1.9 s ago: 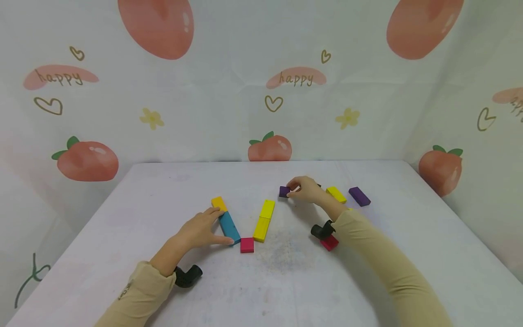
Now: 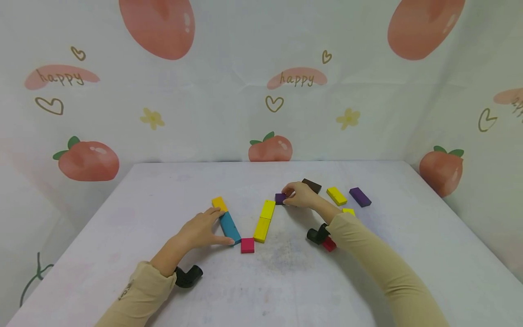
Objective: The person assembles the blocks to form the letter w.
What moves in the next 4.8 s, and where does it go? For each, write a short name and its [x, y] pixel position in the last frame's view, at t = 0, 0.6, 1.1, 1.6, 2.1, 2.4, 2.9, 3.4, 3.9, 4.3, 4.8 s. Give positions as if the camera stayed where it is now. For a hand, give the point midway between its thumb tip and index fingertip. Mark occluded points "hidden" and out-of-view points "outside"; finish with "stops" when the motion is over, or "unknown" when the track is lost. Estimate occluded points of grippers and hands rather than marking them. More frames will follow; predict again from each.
dark brown rectangular block: [312, 185] [312, 185] [309, 186] [309, 186] [308, 187] [303, 186] [298, 193] [296, 202] [296, 206] stops
right hand: [281, 199] [287, 195] [308, 183] [312, 186] [311, 187] [306, 188] [301, 196] [298, 204] [298, 208] stops

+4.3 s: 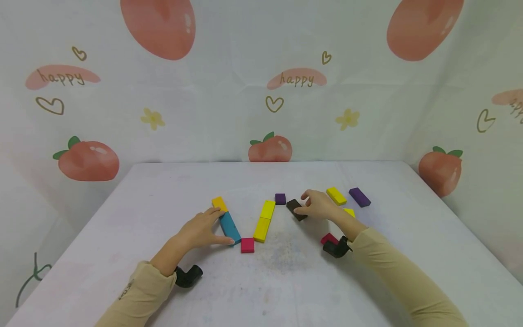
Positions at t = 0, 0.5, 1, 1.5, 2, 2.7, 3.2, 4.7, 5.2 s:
short yellow rectangular block: [337, 195] [337, 195] [337, 195] [337, 195] [337, 195] [336, 195] [336, 195] [323, 197] [319, 208]
right hand: [297, 207] [297, 209] [296, 210] [296, 210] [295, 210] [309, 200] [330, 192] [319, 200] [315, 210]

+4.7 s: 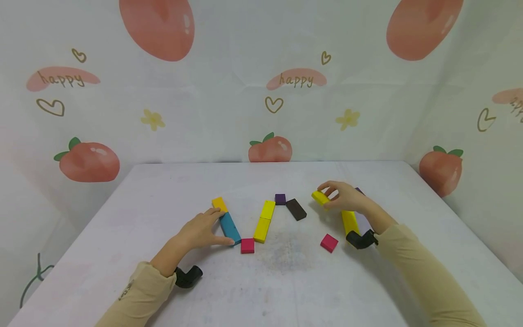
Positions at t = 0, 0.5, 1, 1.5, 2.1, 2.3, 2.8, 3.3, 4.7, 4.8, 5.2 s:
short yellow rectangular block: [321, 198] [317, 209] [314, 217] [311, 222] [309, 225] stops
right hand: [319, 200] [315, 210] [312, 219] [309, 224] [307, 228] [306, 227] [309, 226] [310, 228] [309, 229] [309, 229] [316, 226]

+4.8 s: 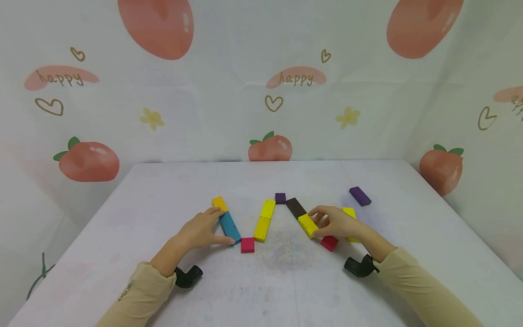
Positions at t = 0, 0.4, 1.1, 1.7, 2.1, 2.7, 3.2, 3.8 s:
right hand: [309, 228] [316, 225] [327, 242] [326, 242] [327, 240] [326, 239] [325, 240] [331, 231]

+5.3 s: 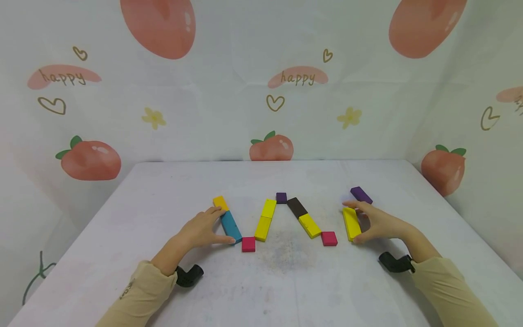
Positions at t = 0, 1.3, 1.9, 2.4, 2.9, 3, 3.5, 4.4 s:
long yellow rectangular block: [351, 223] [342, 218] stops
right hand: [347, 224] [337, 219] [334, 220] [333, 221] [338, 221] stops

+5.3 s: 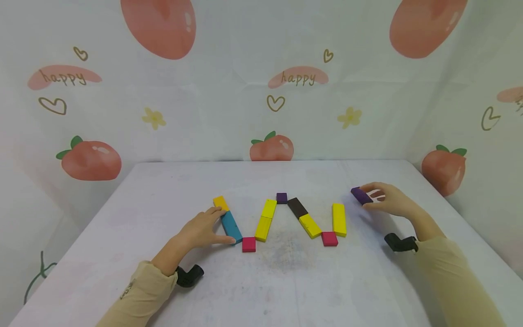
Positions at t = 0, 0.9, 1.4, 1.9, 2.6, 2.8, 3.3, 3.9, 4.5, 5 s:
purple rectangular block: [361, 196] [361, 196] [361, 196] [360, 197] [354, 195] [353, 195] [348, 194] [343, 192] [340, 192] [338, 193]
right hand: [360, 199] [358, 197] [357, 198] [356, 196] [351, 194] [349, 194] [344, 194] [339, 192] [334, 193] [333, 194]

